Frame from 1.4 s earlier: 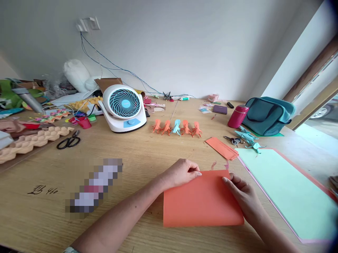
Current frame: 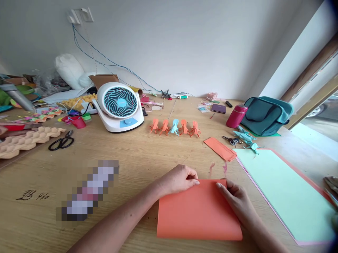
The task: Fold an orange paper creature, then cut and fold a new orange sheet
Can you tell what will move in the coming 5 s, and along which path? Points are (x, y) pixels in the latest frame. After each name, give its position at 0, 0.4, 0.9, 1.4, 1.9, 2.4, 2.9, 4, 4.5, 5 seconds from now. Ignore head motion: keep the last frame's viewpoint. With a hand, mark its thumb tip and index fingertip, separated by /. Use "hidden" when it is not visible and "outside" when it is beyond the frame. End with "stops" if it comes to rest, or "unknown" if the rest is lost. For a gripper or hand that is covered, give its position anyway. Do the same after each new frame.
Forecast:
large orange paper sheet: (198, 209) (193, 203) (191, 204) (193, 204) (186, 186) (187, 187) (186, 188) (186, 191) (187, 191) (185, 187)
left hand: (196, 183)/(194, 187) (192, 183)/(189, 188) (191, 183)/(188, 188) (188, 180)/(179, 183) (166, 166)/(161, 171) (165, 166)/(158, 173) stops
right hand: (216, 185)/(217, 192) (213, 183)/(215, 194) (206, 175)/(208, 187) (208, 174)/(211, 184) (205, 165)/(206, 173) (207, 167)/(207, 173) (206, 169)/(206, 171) (207, 168)/(204, 173) (207, 169)/(206, 174) (206, 169)/(203, 172)

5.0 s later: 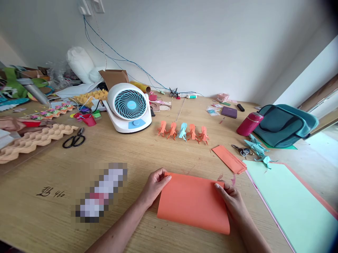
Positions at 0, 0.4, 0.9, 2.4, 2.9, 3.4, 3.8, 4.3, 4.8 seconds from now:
large orange paper sheet: (193, 202) (194, 200) (193, 203) (192, 202) (192, 209) (192, 217) (193, 218) stops
left hand: (172, 177)/(167, 182) (172, 176)/(166, 181) (174, 177)/(169, 184) (173, 177)/(171, 182) (170, 185)/(168, 188) (185, 190)/(184, 196) (188, 190)/(187, 196) stops
right hand: (216, 185)/(212, 187) (215, 186)/(213, 191) (213, 188)/(210, 190) (213, 187)/(208, 188) (210, 189)/(213, 199) (208, 192)/(217, 202) (208, 191)/(218, 202) (208, 192)/(211, 202) (207, 192)/(217, 204)

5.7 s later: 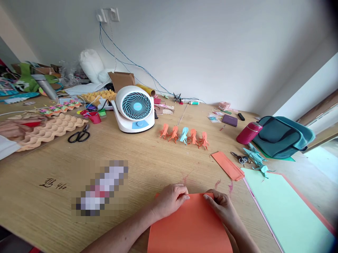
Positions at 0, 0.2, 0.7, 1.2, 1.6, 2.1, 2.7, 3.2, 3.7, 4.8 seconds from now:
large orange paper sheet: (188, 226) (188, 227) (186, 229) (184, 232) (185, 232) (186, 222) (184, 220) stops
left hand: (187, 197)/(184, 201) (188, 198)/(184, 202) (187, 201)/(184, 206) (188, 204)/(186, 209) (189, 203)/(187, 209) (183, 193)/(181, 200) (182, 191)/(181, 195) (183, 197)/(184, 202) (186, 211)/(186, 203) (185, 203)/(186, 186)
right hand: (204, 194)/(204, 204) (205, 194)/(207, 205) (205, 194)/(207, 205) (201, 200)/(204, 209) (201, 200)/(204, 209) (205, 195)/(203, 197) (198, 208)/(187, 201) (197, 209)/(186, 201) (204, 202)/(196, 195) (209, 204)/(206, 195)

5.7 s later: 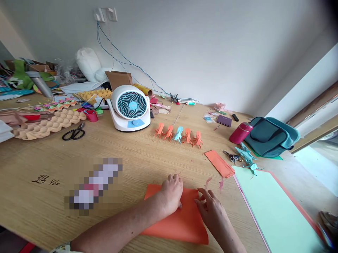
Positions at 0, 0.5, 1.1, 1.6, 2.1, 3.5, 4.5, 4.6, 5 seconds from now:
left hand: (181, 209)/(180, 185) (182, 211)/(180, 188) (182, 196)/(181, 195) (185, 194)/(182, 194) (186, 191)/(183, 194) (187, 187)/(183, 193) stops
right hand: (200, 199)/(196, 192) (199, 199)/(196, 189) (196, 195)/(194, 193) (197, 195)/(194, 199) (199, 193)/(196, 198) (198, 190)/(191, 196) (197, 191)/(193, 202) (196, 191)/(193, 202) (197, 190)/(196, 204)

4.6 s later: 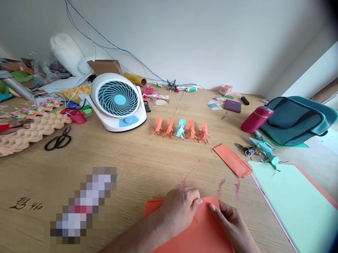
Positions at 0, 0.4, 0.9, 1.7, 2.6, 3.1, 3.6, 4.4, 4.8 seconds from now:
large orange paper sheet: (187, 233) (187, 234) (187, 234) (181, 226) (174, 214) (171, 208) (171, 210) (180, 227) (178, 229)
left hand: (198, 199)/(194, 208) (197, 199)/(194, 208) (197, 199)/(192, 206) (194, 193)/(187, 201) (185, 179)/(180, 188) (180, 174)/(178, 183) (182, 177)/(180, 185) (191, 191)/(189, 199) (192, 194)/(189, 200)
right hand: (211, 208)/(206, 219) (211, 206)/(210, 221) (213, 208)/(203, 214) (208, 206)/(208, 217) (199, 206)/(198, 209) (199, 205)/(202, 214) (198, 205)/(201, 212) (202, 196)/(200, 204) (200, 199)/(201, 209)

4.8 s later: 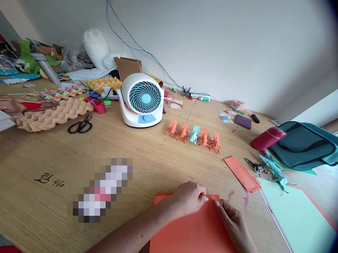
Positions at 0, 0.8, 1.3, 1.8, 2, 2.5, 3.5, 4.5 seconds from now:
large orange paper sheet: (190, 229) (191, 231) (187, 224) (181, 210) (179, 207) (179, 205) (179, 204) (183, 202)
left hand: (205, 198)/(201, 204) (208, 198)/(202, 203) (206, 190)/(200, 196) (199, 176)/(192, 183) (196, 173)/(189, 179) (196, 171)/(189, 178) (193, 169)/(185, 175) (199, 171)/(195, 177)
right hand: (215, 204)/(213, 214) (216, 203)/(218, 217) (216, 203)/(221, 219) (213, 205)/(217, 218) (213, 205)/(216, 218) (214, 205)/(218, 219) (218, 203)/(218, 217) (223, 208)/(220, 215)

